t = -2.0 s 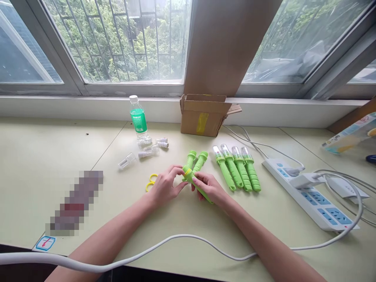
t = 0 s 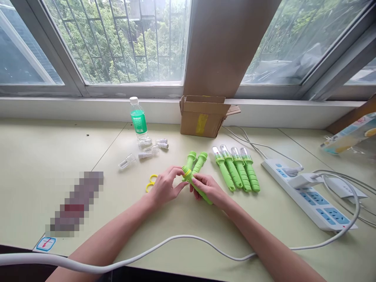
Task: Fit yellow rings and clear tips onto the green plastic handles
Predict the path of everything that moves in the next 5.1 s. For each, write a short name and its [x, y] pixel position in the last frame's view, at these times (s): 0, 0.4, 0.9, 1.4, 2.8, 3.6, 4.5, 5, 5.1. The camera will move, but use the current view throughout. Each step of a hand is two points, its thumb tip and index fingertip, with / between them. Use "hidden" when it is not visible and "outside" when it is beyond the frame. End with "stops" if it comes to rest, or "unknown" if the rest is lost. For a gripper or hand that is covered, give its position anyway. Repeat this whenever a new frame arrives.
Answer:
right hand: [192, 179]/[192, 188] [188, 185]/[194, 183] [189, 182]/[192, 180] [188, 183]/[193, 181] [193, 178]/[189, 185] stops

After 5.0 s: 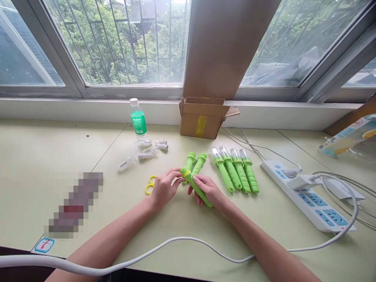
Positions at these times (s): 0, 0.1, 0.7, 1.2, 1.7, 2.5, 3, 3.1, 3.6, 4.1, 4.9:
white light insert with red button: [145, 156] [145, 156] [145, 156] [145, 156] hidden hidden [164, 165] [163, 166] [167, 166] [173, 169] [176, 167]
left hand: [183, 180]/[184, 179] [182, 180]/[183, 180] [174, 173]/[174, 174] [166, 163]/[165, 161] [152, 162]/[149, 155] [160, 163]/[163, 157] [168, 166]/[168, 166] [168, 165]/[167, 163] [168, 162]/[165, 159] [174, 167]/[170, 160] [166, 162]/[163, 156]
right hand: [194, 178]/[189, 186] [193, 178]/[189, 186] [196, 175]/[191, 184] [195, 176]/[191, 184] [195, 177]/[193, 185] [195, 177]/[192, 185] [194, 177]/[191, 186] [194, 177]/[191, 186] [188, 184]/[184, 186] [187, 185]/[184, 185] [186, 188]/[188, 189]

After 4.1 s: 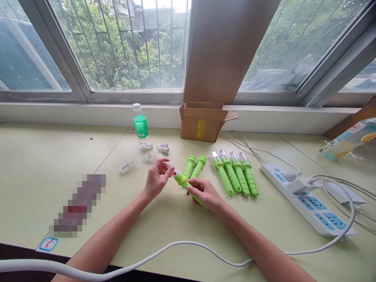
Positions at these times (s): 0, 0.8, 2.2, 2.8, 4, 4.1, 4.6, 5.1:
green plastic handle: [192, 192] [193, 187] [193, 186] [194, 181] stops
yellow ring: [182, 180] [186, 180] [185, 180] [189, 175] [185, 178] [184, 179] [183, 178] [181, 177]
white light insert with red button: [173, 171] [177, 169] [176, 169] [182, 164] [175, 173] stops
clear plastic tip: [151, 157] [151, 157] [156, 161] [153, 162] [167, 170] stops
left hand: [174, 169]/[170, 163] [166, 164]/[164, 158] [156, 165]/[157, 159] [159, 160]/[157, 158] [174, 171]/[170, 167] [176, 173]/[172, 169] [174, 171]/[171, 169] [173, 169]/[170, 167]
right hand: [187, 187]/[184, 187] [186, 190]/[188, 191] [186, 190]/[188, 191] [189, 185]/[189, 184] [191, 187]/[189, 177] [191, 186]/[190, 178] stops

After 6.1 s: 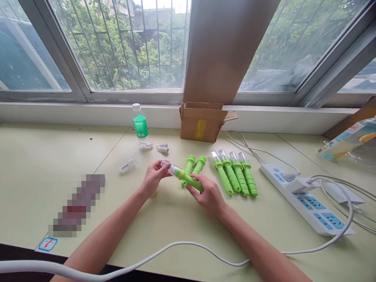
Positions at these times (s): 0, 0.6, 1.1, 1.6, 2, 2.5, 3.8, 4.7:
green plastic handle: [192, 182] [192, 182] [192, 182] [192, 182] [191, 184] [192, 181] [187, 186] [189, 193]
yellow ring: [182, 175] [181, 176] [181, 175] [181, 175] [180, 178] [182, 174] [175, 184] [179, 189]
clear plastic tip: [170, 168] [170, 168] [170, 168] [170, 168] [170, 169] [171, 166] [170, 183] hidden
left hand: [169, 165]/[170, 163] [169, 166]/[171, 163] [170, 164]/[172, 163] [171, 165]/[172, 168] [171, 166]/[172, 166] [170, 165]/[171, 164] [169, 187]/[176, 177] [166, 182]/[174, 181]
right hand: [189, 187]/[190, 178] [190, 185]/[189, 183] [190, 185]/[191, 179] [191, 185]/[191, 180] [188, 187]/[191, 189] [190, 184]/[190, 184] [190, 187]/[186, 182] [185, 196]/[189, 204]

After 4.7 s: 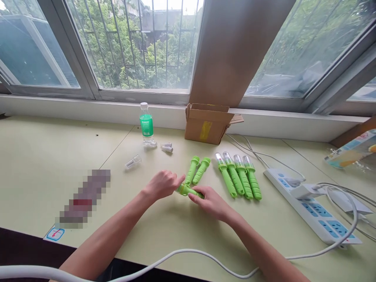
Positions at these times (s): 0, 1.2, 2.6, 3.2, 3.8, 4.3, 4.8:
green plastic handle: [193, 193] [190, 184] [192, 193] [187, 189] [192, 184] [205, 173] hidden
yellow ring: [183, 189] [180, 182] [182, 188] [176, 186] [182, 180] [200, 162] hidden
left hand: [170, 181]/[178, 180] [168, 183]/[173, 180] [171, 180]/[179, 179] [167, 186]/[171, 183] [174, 173]/[182, 169] [176, 172]/[181, 160] [173, 170]/[176, 163]
right hand: [189, 196]/[193, 204] [190, 189]/[191, 181] [190, 192]/[194, 201] [188, 193]/[188, 187] [191, 189]/[190, 184] [204, 179]/[204, 168] unknown

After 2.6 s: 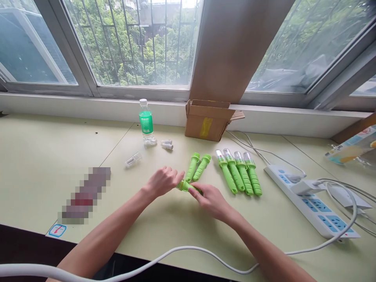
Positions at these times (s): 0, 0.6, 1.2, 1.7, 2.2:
green plastic handle: [193, 190] [187, 186] [193, 181] [206, 170] hidden
yellow ring: [182, 185] [177, 183] [183, 176] [201, 159] hidden
left hand: [172, 177]/[180, 176] [168, 183]/[172, 180] [174, 170]/[183, 166] [177, 168]/[182, 157] [173, 167]/[176, 160]
right hand: [190, 188]/[194, 198] [189, 190]/[189, 184] [192, 186]/[190, 181] [204, 175]/[205, 165] unknown

